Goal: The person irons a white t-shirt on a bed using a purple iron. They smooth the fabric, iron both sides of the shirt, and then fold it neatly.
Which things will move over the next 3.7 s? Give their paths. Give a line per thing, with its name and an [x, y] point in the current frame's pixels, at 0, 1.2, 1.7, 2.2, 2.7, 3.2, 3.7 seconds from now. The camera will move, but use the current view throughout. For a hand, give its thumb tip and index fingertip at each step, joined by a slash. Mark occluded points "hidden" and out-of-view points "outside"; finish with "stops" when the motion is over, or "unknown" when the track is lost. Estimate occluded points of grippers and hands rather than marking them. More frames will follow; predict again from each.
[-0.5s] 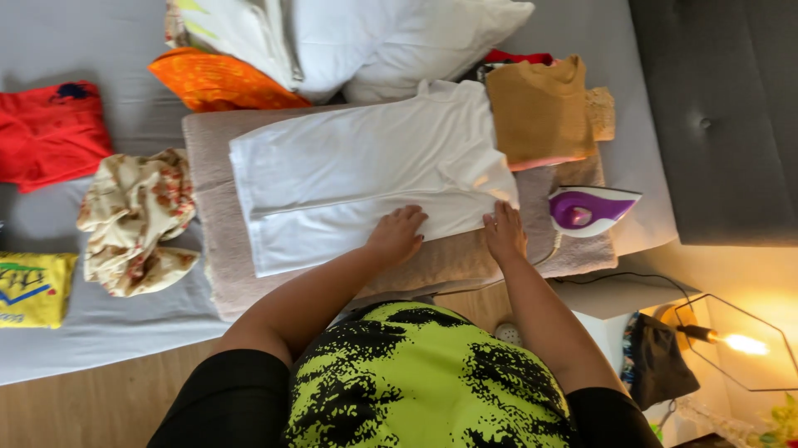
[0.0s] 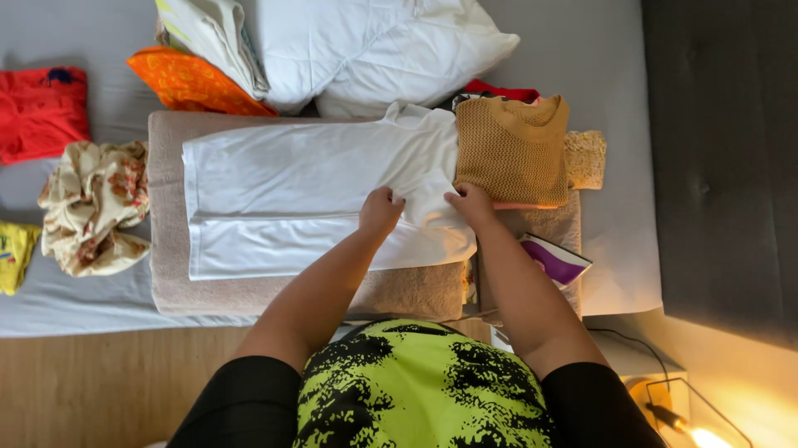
white t-shirt: [327, 194] [349, 205] [343, 204] [341, 214] [348, 209] [342, 213] [351, 215]
left hand: [401, 202]/[394, 203] [374, 141]/[368, 133] [339, 156]/[336, 149] [397, 208]/[388, 199] [410, 214]/[405, 211] [316, 208]/[323, 203] [238, 203]/[243, 200]
right hand: [444, 198]/[450, 193] [443, 131]/[455, 135] [464, 124]/[475, 112] [480, 206]/[488, 187] [486, 225]/[488, 206] [364, 238]/[354, 229] [303, 237]/[300, 223]

